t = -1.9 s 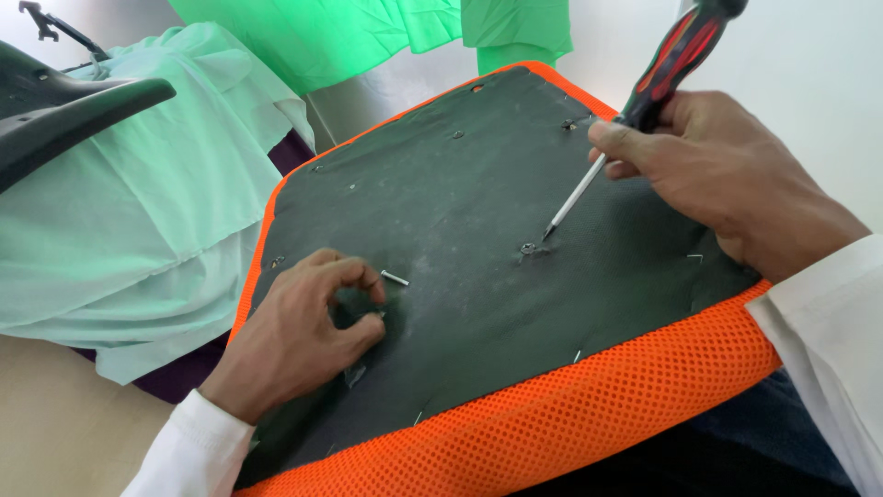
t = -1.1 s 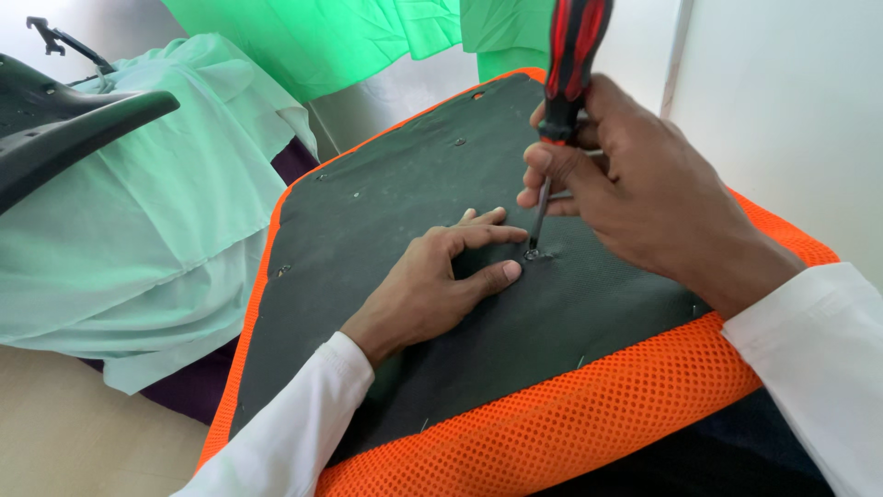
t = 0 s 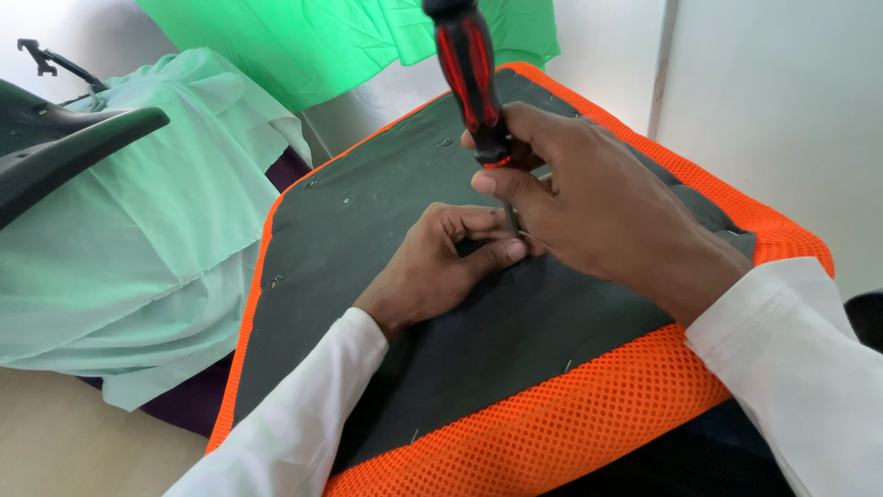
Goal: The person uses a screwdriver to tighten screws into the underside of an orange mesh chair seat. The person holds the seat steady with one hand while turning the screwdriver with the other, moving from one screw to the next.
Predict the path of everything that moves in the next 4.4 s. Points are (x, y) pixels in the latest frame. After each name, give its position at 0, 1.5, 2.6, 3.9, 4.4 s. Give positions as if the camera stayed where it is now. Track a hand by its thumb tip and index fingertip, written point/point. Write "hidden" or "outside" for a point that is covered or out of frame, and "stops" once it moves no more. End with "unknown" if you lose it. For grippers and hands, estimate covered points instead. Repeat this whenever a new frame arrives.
red and black screwdriver: (487, 127) (487, 92) (483, 87) (475, 98) (495, 104)
right hand: (501, 188)/(502, 161) (501, 147)/(499, 79) (462, 135)/(477, 86) (471, 133)/(481, 83) (465, 132)/(499, 90)

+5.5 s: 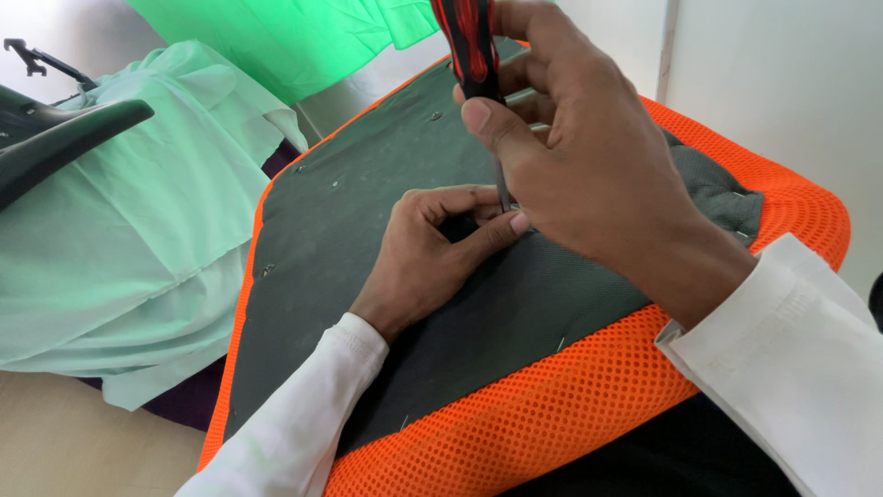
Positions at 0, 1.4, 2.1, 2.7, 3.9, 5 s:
left hand: (521, 225)/(523, 207) (526, 225)/(526, 216) (510, 219)/(532, 206) (516, 213)/(531, 206) (526, 229)/(509, 220) (528, 222)/(526, 216)
right hand: (470, 112)/(479, 29) (473, 109)/(471, 58) (481, 113)/(469, 73) (457, 107)/(464, 69) (445, 113)/(468, 56) (467, 105)/(490, 52)

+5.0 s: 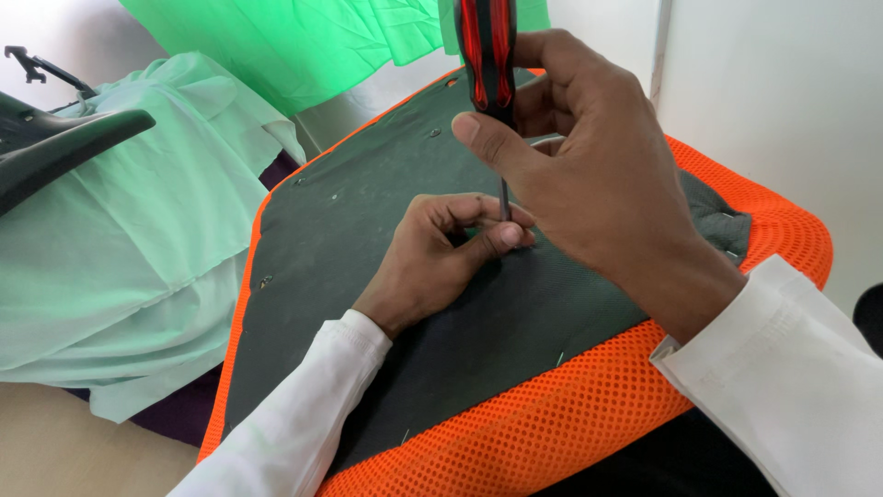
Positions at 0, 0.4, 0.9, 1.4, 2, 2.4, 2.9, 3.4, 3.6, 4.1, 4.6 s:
red and black screwdriver: (493, 94) (505, 92) (512, 101) (522, 88) (521, 92) (474, 107) (469, 101) (446, 109) (467, 98) (466, 96) (459, 100)
left hand: (524, 236)/(523, 230) (518, 237)/(517, 231) (517, 229)/(533, 216) (520, 232)/(520, 221) (517, 253)/(523, 231) (518, 243)/(530, 232) (518, 238)/(509, 234) (519, 241)/(518, 244) (510, 223)/(526, 224) (518, 230)/(509, 234) (519, 232)/(527, 232)
right hand: (466, 124)/(488, 73) (464, 116)/(486, 95) (450, 125)/(489, 86) (453, 89)/(493, 65) (457, 103)/(509, 93) (442, 141)/(485, 39) (458, 135)/(470, 64) (460, 145)/(441, 93) (465, 124)/(460, 77) (469, 127)/(471, 60) (468, 128)/(460, 67)

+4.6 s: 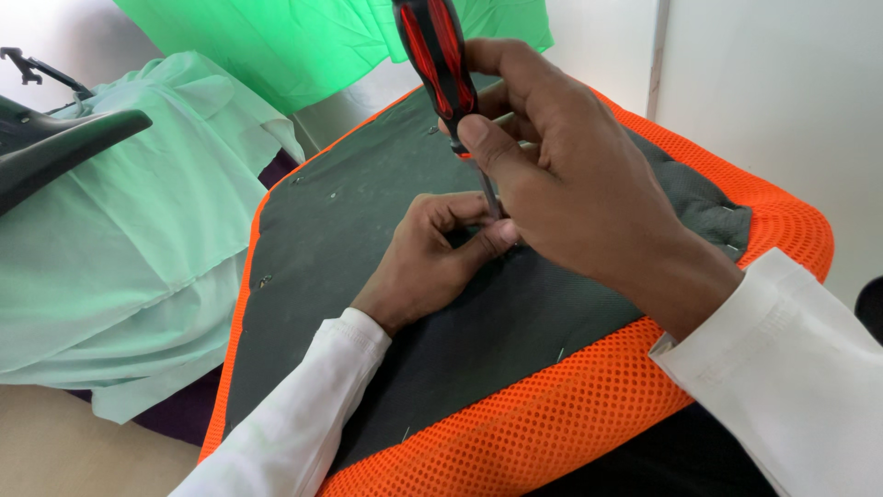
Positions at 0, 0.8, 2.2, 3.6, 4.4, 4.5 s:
red and black screwdriver: (457, 102) (495, 109) (474, 103) (486, 102) (471, 99) (466, 98)
left hand: (518, 233)/(526, 233) (521, 242)/(503, 236) (514, 235)/(522, 222) (520, 233)/(524, 226) (522, 238)/(520, 231) (523, 237)/(515, 237)
right hand: (466, 130)/(457, 69) (439, 146)/(458, 80) (453, 132)/(465, 63) (450, 131)/(464, 57) (464, 127)/(470, 49) (469, 127)/(462, 56)

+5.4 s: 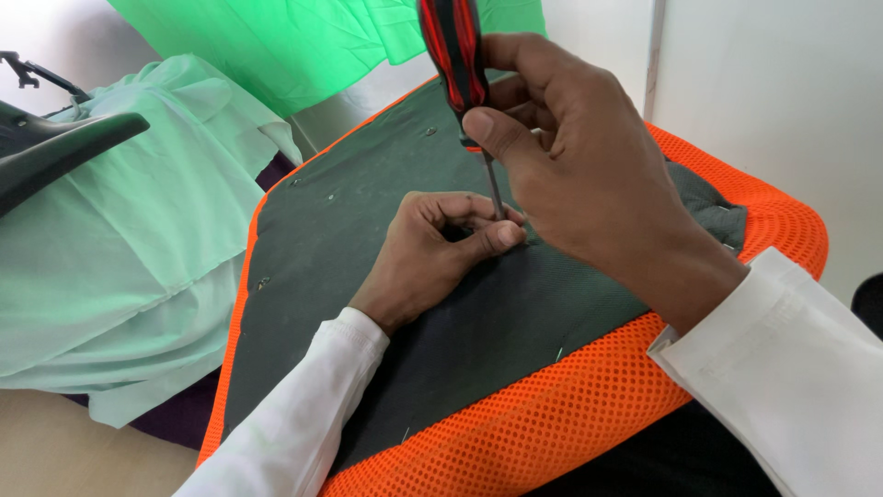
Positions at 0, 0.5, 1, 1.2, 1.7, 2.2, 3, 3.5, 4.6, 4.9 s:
red and black screwdriver: (469, 94) (473, 90) (469, 88) (461, 92) (464, 92) (465, 93) (473, 86) (458, 96) (450, 108) (454, 106)
right hand: (462, 110)/(456, 48) (457, 114)/(455, 50) (466, 104)/(453, 48) (472, 114)/(448, 58) (452, 110)/(449, 36) (468, 115)/(459, 56) (468, 106)/(465, 57) (467, 117)/(453, 67) (437, 145)/(442, 75) (455, 135)/(450, 79)

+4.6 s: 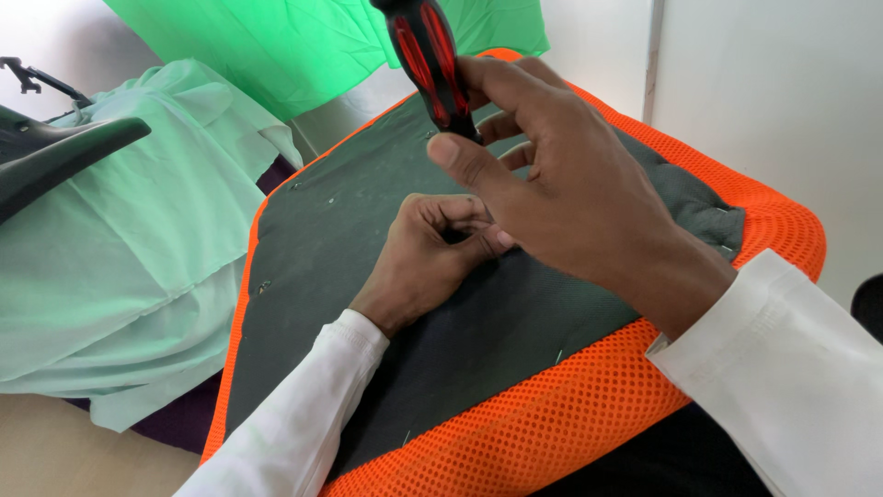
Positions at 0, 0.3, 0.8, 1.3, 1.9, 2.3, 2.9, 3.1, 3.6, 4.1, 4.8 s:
red and black screwdriver: (450, 110) (454, 109) (465, 100) (462, 101) (463, 98) (459, 106) (466, 98) (472, 103) (448, 113) (431, 119) (464, 103)
left hand: (511, 237)/(522, 228) (516, 238)/(509, 238) (511, 233)/(513, 227) (516, 235)/(500, 233) (511, 229)/(509, 230) (519, 239)/(501, 237) (508, 234)/(514, 224) (514, 234)/(515, 228) (519, 242)/(486, 240) (508, 235)/(500, 233) (515, 235)/(519, 228)
right hand: (437, 147)/(442, 78) (455, 137)/(450, 82) (457, 133)/(464, 84) (457, 130)/(461, 69) (450, 126)/(451, 74) (444, 140)/(453, 76) (457, 129)/(463, 58) (444, 132)/(457, 53) (432, 148)/(451, 71) (423, 178)/(453, 96) (429, 152)/(457, 80)

